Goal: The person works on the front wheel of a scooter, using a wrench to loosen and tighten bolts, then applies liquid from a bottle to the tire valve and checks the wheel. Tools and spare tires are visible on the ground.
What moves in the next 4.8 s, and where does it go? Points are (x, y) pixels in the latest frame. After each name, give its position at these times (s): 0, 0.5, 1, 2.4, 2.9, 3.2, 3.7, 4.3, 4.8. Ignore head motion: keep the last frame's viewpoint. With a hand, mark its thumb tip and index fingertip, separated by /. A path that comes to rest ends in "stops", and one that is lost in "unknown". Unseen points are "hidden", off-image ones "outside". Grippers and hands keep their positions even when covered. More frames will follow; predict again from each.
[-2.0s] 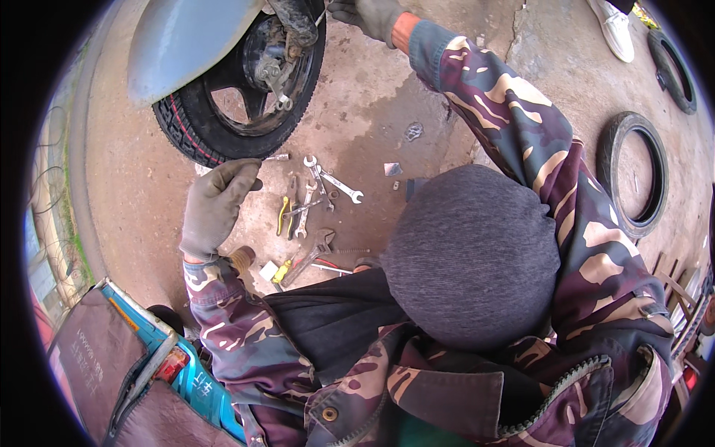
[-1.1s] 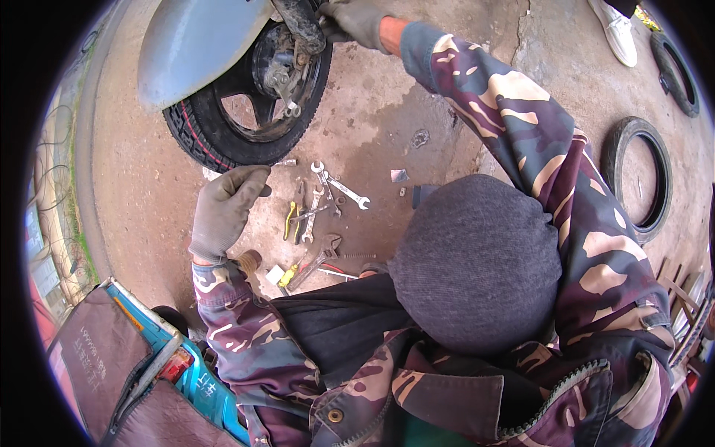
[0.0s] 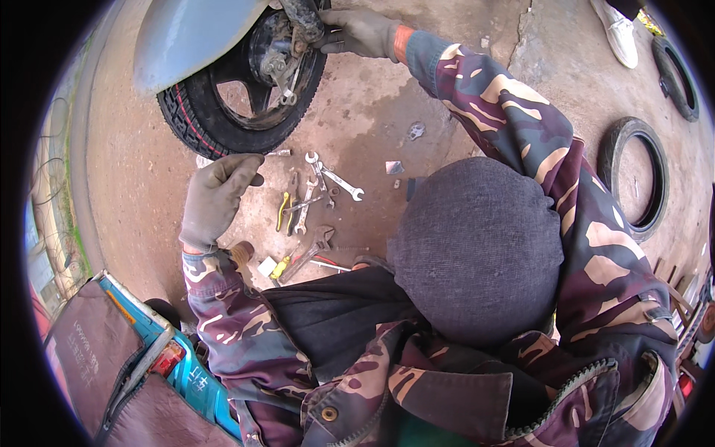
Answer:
black brake cable with metal rod end: (304, 58) (303, 59) (303, 58) (298, 63) (296, 26) (293, 27) (287, 29) (287, 32) (286, 20)
left hand: (251, 164)/(258, 160) (253, 165)/(259, 160) (251, 163)/(257, 157) (230, 140)/(237, 142) (213, 148)/(219, 152) (206, 155)/(213, 161) (194, 159)/(201, 164) (230, 139)/(227, 137) (270, 123)/(254, 124)
right hand: (316, 17)/(305, 26) (320, 59)/(324, 61) (317, 9)/(316, 21) (306, 13)/(310, 17) (292, 27)/(299, 39) (290, 31)/(296, 45) (287, 39)/(287, 47) (285, 41)/(288, 51) (284, 26)/(294, 31)

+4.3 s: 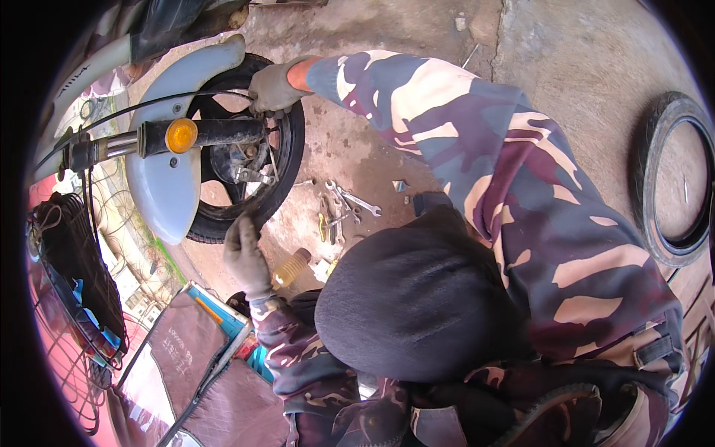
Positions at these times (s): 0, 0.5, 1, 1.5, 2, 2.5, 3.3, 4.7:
black brake cable with metal rod end: (252, 98) (242, 93) (247, 92) (246, 93) (227, 96) (223, 96) (220, 80) (265, 156)
left hand: (243, 220)/(242, 213) (270, 192)/(263, 187) (271, 182)/(261, 159) (268, 161)/(266, 155) (286, 155)/(282, 151) (293, 157)/(294, 153) (292, 149)/(304, 140) (338, 195)/(347, 198)
right hand: (253, 112)/(264, 111) (242, 103)/(259, 93) (254, 103)/(269, 93) (254, 102)/(281, 101) (240, 94)/(263, 76) (242, 80)/(266, 64) (241, 70)/(264, 50) (353, 99)/(377, 98)

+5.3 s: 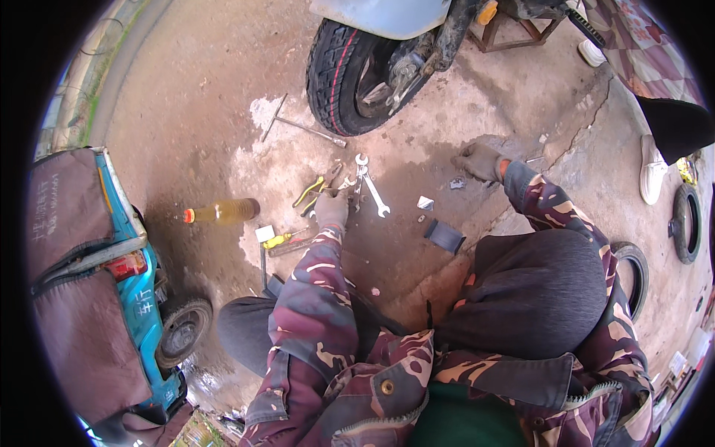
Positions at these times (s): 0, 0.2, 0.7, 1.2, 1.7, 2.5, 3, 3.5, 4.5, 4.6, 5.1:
black brake cable with metal rod end: (411, 89) (411, 89) (411, 89) (411, 89) (411, 89) (411, 89) (411, 89) (411, 89) (396, 106) stops
thin metal coil spring: (357, 258) (357, 258) (353, 265) (402, 151) (430, 133) (379, 150) (386, 142) (398, 149) (384, 130) stops
left hand: (344, 189)/(340, 194) (343, 197)/(339, 204) (357, 252)/(344, 258) (407, 161)/(400, 156) (436, 139)/(431, 129) (351, 141)/(368, 142) (365, 141)/(378, 141) (383, 153)/(390, 148) (373, 145)/(380, 137) stops
right hand: (451, 160)/(462, 170) (448, 170)/(456, 181) (427, 177)/(434, 182) (418, 165)/(419, 167) (433, 137)/(442, 140) (397, 128)/(386, 132) (403, 124)/(396, 125) (404, 142)/(400, 137) (387, 123)/(387, 127) stops

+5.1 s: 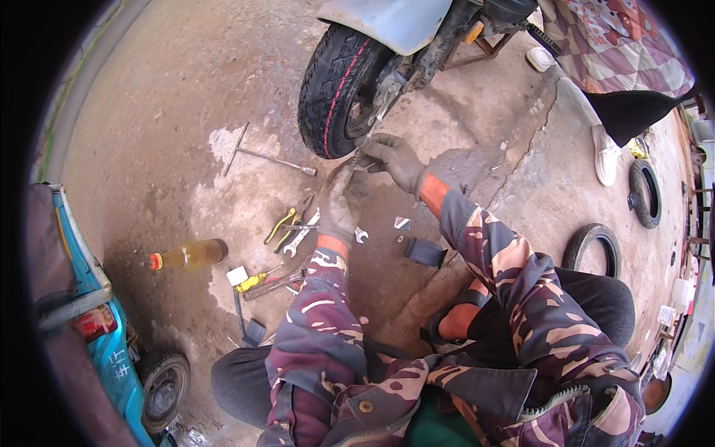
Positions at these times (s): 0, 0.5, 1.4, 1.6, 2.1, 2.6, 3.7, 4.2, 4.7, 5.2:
thin metal coil spring: (361, 151) (376, 130) hidden hidden hidden hidden hidden hidden hidden hidden
small metal adjuster nut: (400, 238) (400, 238) (400, 238) (400, 238) (400, 238) (400, 238) (399, 238) (392, 190) (381, 137) (379, 129)
left hand: (344, 169)/(351, 162) (354, 161)/(358, 154) (378, 131)/(386, 135) (380, 134)/(387, 137) (377, 130)/(384, 133) (374, 178)/(372, 179) (403, 238)/(401, 231) (406, 195)/(391, 190) (385, 142)/(374, 132) (387, 128)/(373, 117)
right hand: (362, 142)/(359, 148) (384, 124)/(375, 121) (386, 114)/(379, 121) (384, 122)/(378, 131) (383, 110)/(381, 122) (379, 117)/(381, 127) (377, 119)/(373, 127) (378, 119)/(376, 125) (382, 118)/(379, 125) (384, 118)/(381, 127)

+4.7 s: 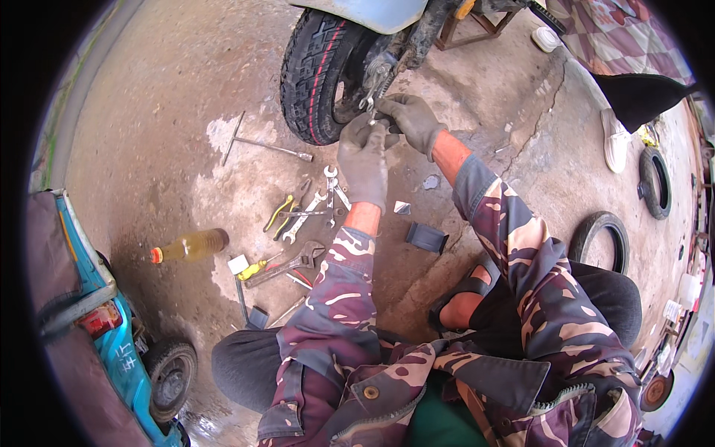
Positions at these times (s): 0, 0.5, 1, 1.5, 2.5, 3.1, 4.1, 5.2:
black brake cable with metal rod end: (378, 106) (377, 104) (380, 102) (382, 100) (387, 101) (392, 101) stops
small metal adjuster nut: (372, 121) (370, 112) (371, 109) (371, 107) stops
left hand: (379, 125)/(369, 115) (381, 110)/(367, 100) (375, 107)/(357, 98) (377, 107)/(363, 98) (380, 108)/(371, 105) (377, 105)/(384, 106) (376, 106)/(380, 105) (380, 105)/(386, 105)
right hand: (377, 101)/(375, 107) (379, 101)/(377, 110) (383, 99)/(380, 106) (386, 102)/(384, 110) (389, 104)/(386, 110) (395, 105)/(390, 108) stops

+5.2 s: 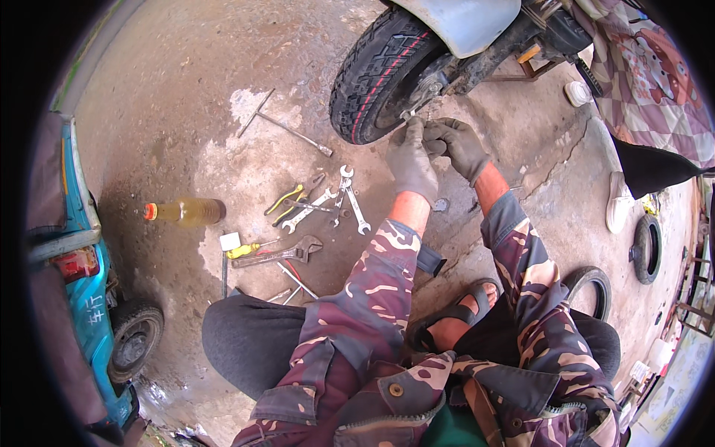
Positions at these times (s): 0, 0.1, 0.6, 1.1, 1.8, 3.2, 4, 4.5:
left hand: (416, 119)/(422, 121) (414, 119)/(422, 120) (409, 122)/(417, 118) (409, 121)/(418, 117) (410, 122)/(418, 119) (417, 122)/(407, 109) stops
right hand: (432, 126)/(426, 125) (432, 125)/(426, 125) (432, 125)/(427, 124) (432, 126)/(428, 125) (431, 125)/(428, 128) (422, 111)/(409, 112) (424, 111)/(410, 108) (420, 120)/(408, 117)

